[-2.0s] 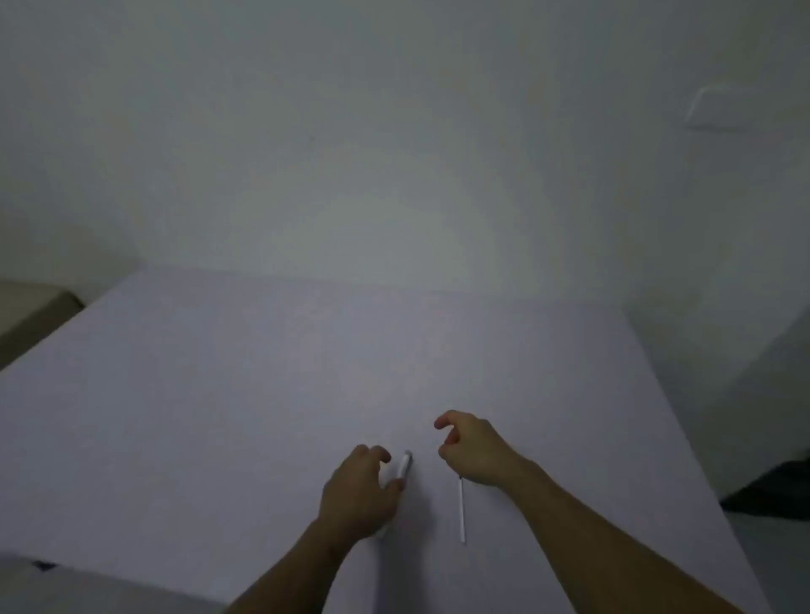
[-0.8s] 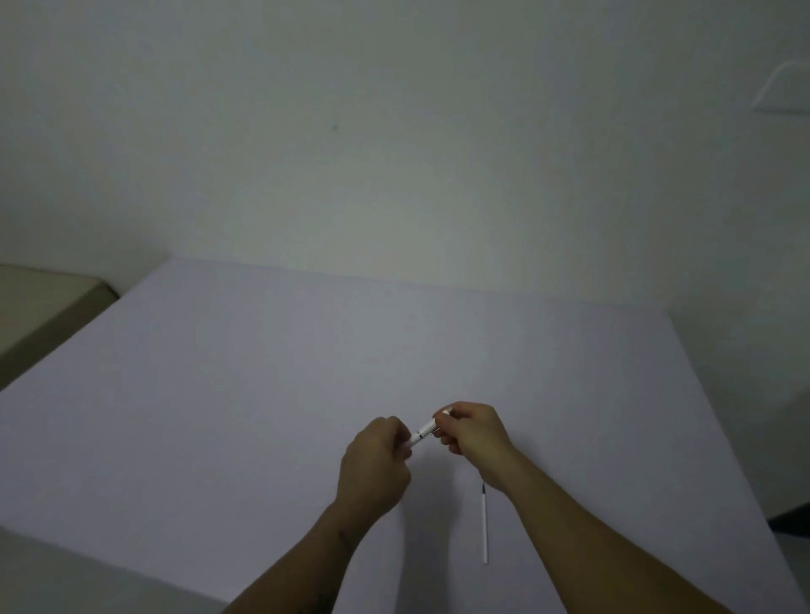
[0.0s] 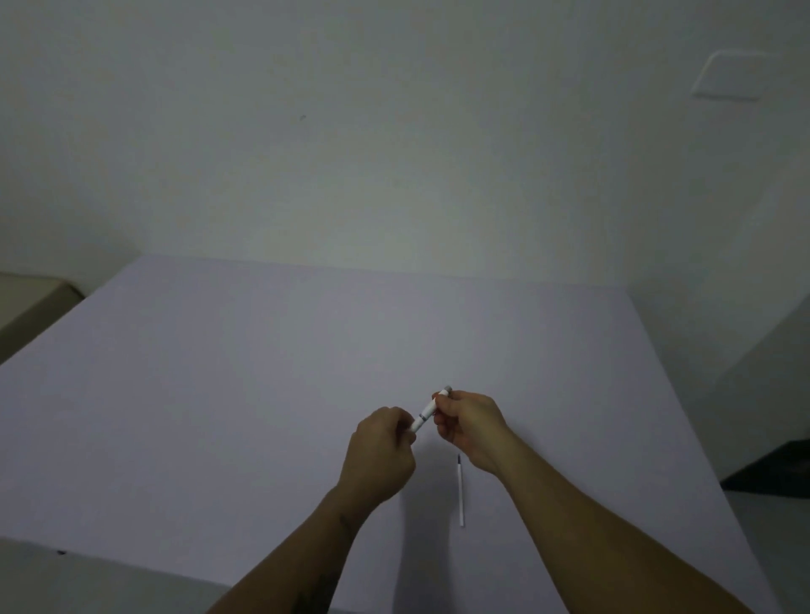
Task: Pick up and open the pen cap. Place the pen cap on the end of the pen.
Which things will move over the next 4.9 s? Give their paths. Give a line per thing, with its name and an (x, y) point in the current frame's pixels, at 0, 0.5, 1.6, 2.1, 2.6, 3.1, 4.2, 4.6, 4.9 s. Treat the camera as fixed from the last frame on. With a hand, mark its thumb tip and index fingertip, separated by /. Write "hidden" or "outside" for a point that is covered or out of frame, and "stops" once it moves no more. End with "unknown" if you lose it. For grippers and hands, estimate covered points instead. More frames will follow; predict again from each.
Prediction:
white pen barrel: (415, 427) (385, 451) (365, 426) (400, 414) (408, 418) (416, 435) (406, 433) (380, 422) (368, 425)
white pen cap: (435, 403) (466, 390) hidden (410, 445) stops
silver pen tip section: hidden (400, 433) (381, 409) (418, 403) (426, 404) (433, 422) (424, 416) (400, 406) (388, 411)
left hand: (408, 432)/(412, 431) (379, 455)/(383, 457) (364, 436)/(363, 429) (397, 422)/(399, 420) (401, 427)/(407, 422) (409, 443)/(413, 434) (397, 442)/(406, 435) (377, 430)/(379, 425) (364, 433)/(365, 426)
right hand: (436, 403)/(430, 403) (464, 390)/(460, 396) (384, 416)/(379, 416) (415, 402)/(409, 401) (427, 407)/(419, 402) (430, 422)/(424, 417) (424, 426)/(413, 415) (399, 419)/(390, 412) (389, 418)/(378, 411)

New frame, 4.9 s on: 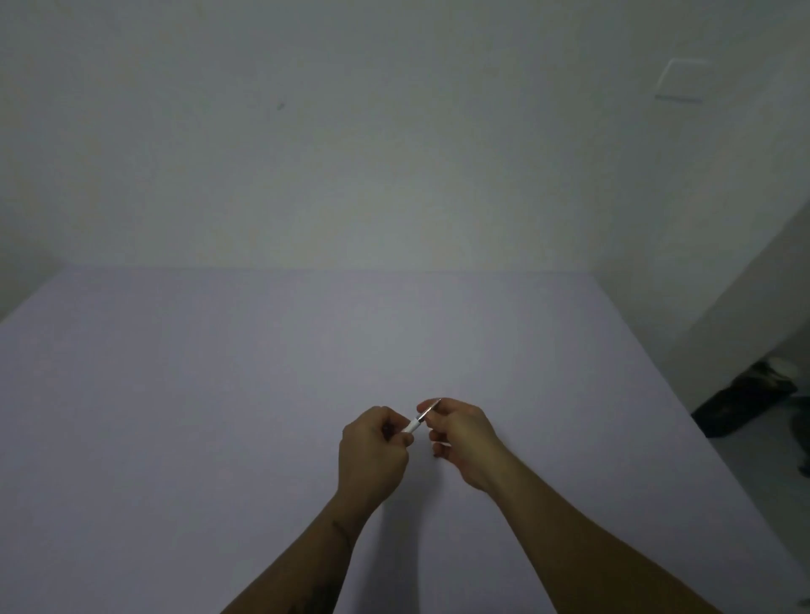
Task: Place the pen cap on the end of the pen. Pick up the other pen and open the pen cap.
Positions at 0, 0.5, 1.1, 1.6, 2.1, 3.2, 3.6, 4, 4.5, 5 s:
white pen barrel: (410, 428) (410, 437) (420, 436) (423, 440) (422, 440) (417, 464) (417, 470) (422, 471) (442, 473) (451, 462)
silver pen tip section: (428, 410) (427, 423) (440, 420) (444, 426) (444, 424) (456, 445) (457, 453) (453, 460) stops
white pen refill: (505, 497) (505, 497) (505, 497) (505, 497) (505, 497) (505, 497) (505, 497) (505, 497) (490, 460) (500, 441)
left hand: (406, 437)/(408, 429) (405, 446)/(408, 440) (416, 445)/(421, 440) (417, 449)/(422, 444) (417, 449)/(423, 446) (416, 468)/(418, 467) (414, 474)/(416, 470) (417, 474)/(421, 472) (440, 479)/(441, 475) (446, 466)/(451, 465)
right hand: (429, 418)/(416, 411) (425, 424)/(417, 423) (439, 426)/(428, 421) (438, 432)/(431, 428) (443, 430)/(432, 425) (458, 449)/(450, 446) (455, 463)/(456, 459) (482, 447)/(486, 441) (490, 480)/(495, 470) (500, 442)/(499, 446)

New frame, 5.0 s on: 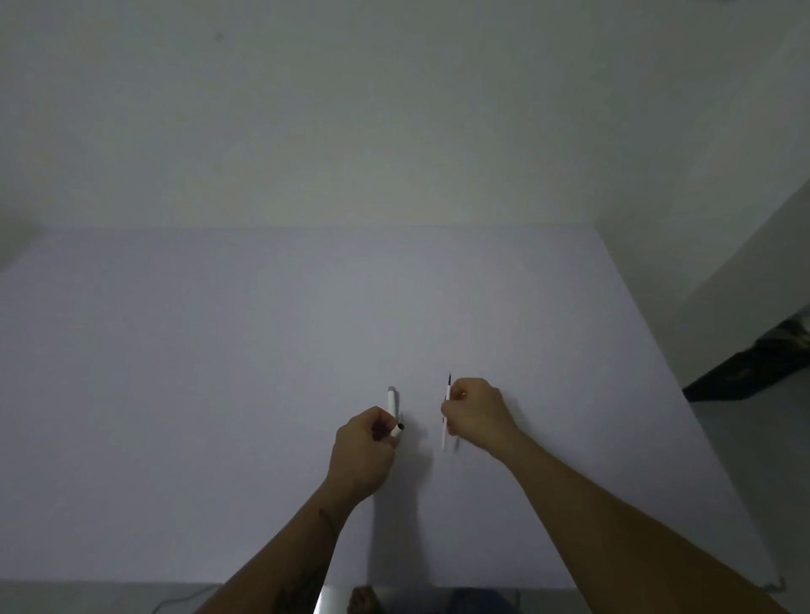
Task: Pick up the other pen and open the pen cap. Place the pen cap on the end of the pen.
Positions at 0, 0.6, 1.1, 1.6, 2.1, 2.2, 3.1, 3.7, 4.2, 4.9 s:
white pen barrel: (396, 430) (399, 428) (378, 430) (370, 436) (376, 438) (381, 433) (404, 429) (407, 420) (416, 408) (369, 399)
silver pen tip section: (398, 429) (398, 429) (398, 429) (398, 429) (400, 429) (403, 420) (436, 381) (440, 374) (436, 391) (384, 384)
white pen refill: (447, 411) (413, 386) (383, 406) (374, 417) (383, 417) (387, 415) (411, 409) (417, 402) hidden hidden
clear refill with dark ink: (398, 462) (398, 462) (398, 462) (398, 462) (405, 447) (406, 441) (429, 459) stops
left hand: (392, 435)/(396, 434) (400, 432)/(402, 431) (382, 434)/(382, 432) (371, 443)/(371, 441) (378, 439)/(375, 442) (387, 434)/(381, 438) (405, 436)/(404, 431) (407, 428)/(406, 422) (415, 415)/(418, 411) (371, 405)/(370, 402)
right hand: (451, 412)/(450, 415) (419, 383)/(416, 386) (386, 420)/(380, 417) (415, 416)/(417, 421) (401, 421)/(411, 428) (405, 417)/(406, 424) (440, 383)/(434, 387) (441, 374)/(433, 378) (437, 390)/(429, 392) (386, 382)/(386, 388)

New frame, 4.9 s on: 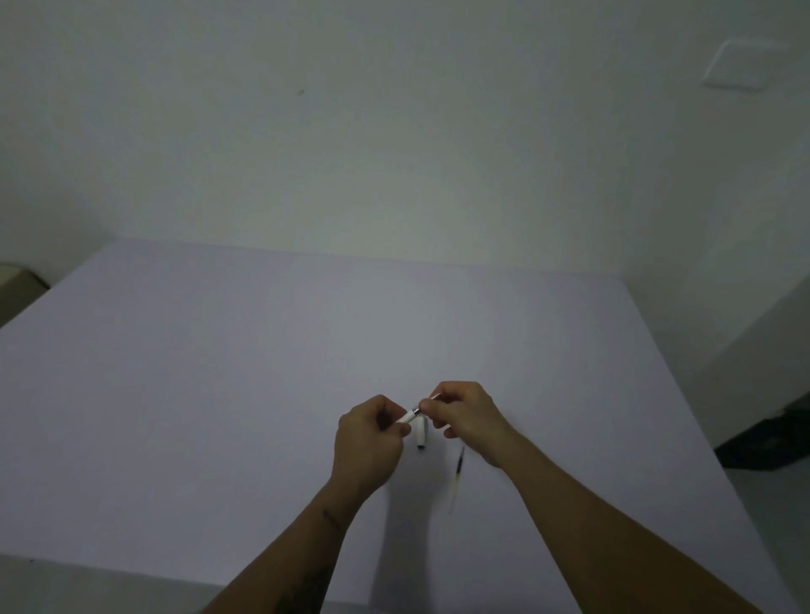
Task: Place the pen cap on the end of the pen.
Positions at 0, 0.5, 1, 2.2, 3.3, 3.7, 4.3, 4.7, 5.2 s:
white pen barrel: (405, 419) (371, 422) (366, 424) (361, 422) (361, 421) (365, 419) (367, 418) (368, 414) (367, 410)
silver pen tip section: (424, 404) (392, 408) (384, 410) (379, 407) (381, 408) (385, 404) (385, 404) (385, 400) (383, 396)
left hand: (405, 425)/(406, 422) (371, 430)/(370, 428) (367, 430)/(364, 427) (362, 428)/(359, 425) (362, 428)/(360, 425) (365, 427)/(364, 424) (368, 425)/(366, 422) (367, 422)/(366, 419) (367, 418)/(365, 416)
right hand: (422, 404)/(422, 410) (391, 412)/(384, 406) (386, 413)/(376, 404) (380, 412)/(370, 403) (375, 404)/(374, 411) (379, 404)/(377, 410) (380, 405)/(374, 403) (379, 401)/(376, 401) (381, 403)/(372, 394)

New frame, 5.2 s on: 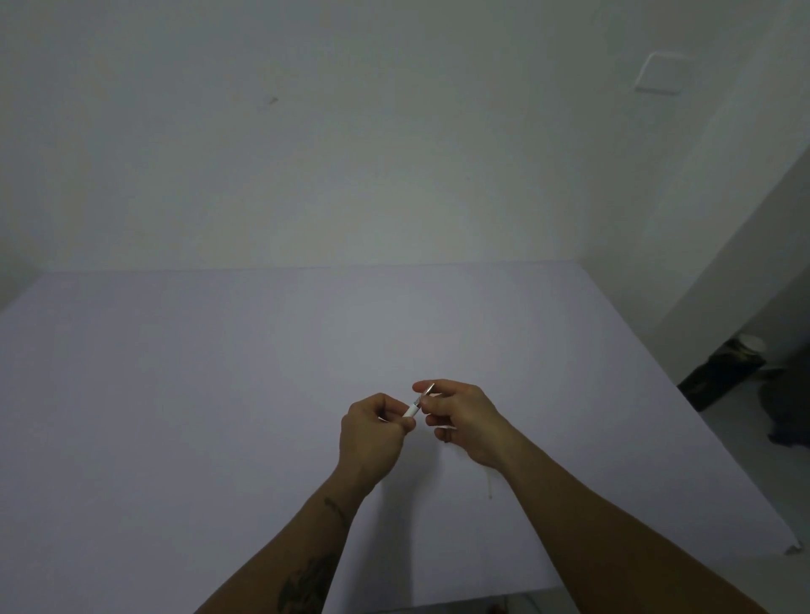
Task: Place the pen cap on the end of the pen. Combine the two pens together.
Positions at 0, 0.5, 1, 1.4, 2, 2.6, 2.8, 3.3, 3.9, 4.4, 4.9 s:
white pen barrel: (410, 411) (416, 412) (415, 412) (419, 406) (458, 404) (482, 400) (490, 390) (501, 398) (448, 430) (414, 445) (425, 432)
white pen cap: hidden hidden (445, 431) (445, 431) (445, 431) (445, 431) (445, 431) (445, 431) (445, 431) (439, 416) (442, 385)
silver pen tip section: (424, 395) (431, 397) (429, 396) (433, 390) (476, 378) (498, 375) (504, 363) (513, 371) (452, 402) (419, 417) (431, 406)
left hand: (410, 419)/(410, 417) (416, 420)/(417, 418) (415, 421)/(417, 417) (420, 415)/(421, 412) (454, 418)/(456, 411) (478, 414)/(478, 407) (489, 403)/(490, 396) (500, 408)/(501, 406) (450, 440)/(452, 437) (417, 454)/(414, 453) (428, 442)/(426, 440)
right hand: (422, 402)/(412, 395) (432, 400)/(421, 399) (429, 392)/(421, 394) (431, 389)/(424, 391) (473, 382)/(467, 383) (493, 381)/(490, 382) (498, 372)/(492, 371) (505, 382)/(500, 385) (471, 412)/(461, 409) (443, 421)/(452, 419) (455, 377)/(448, 369)

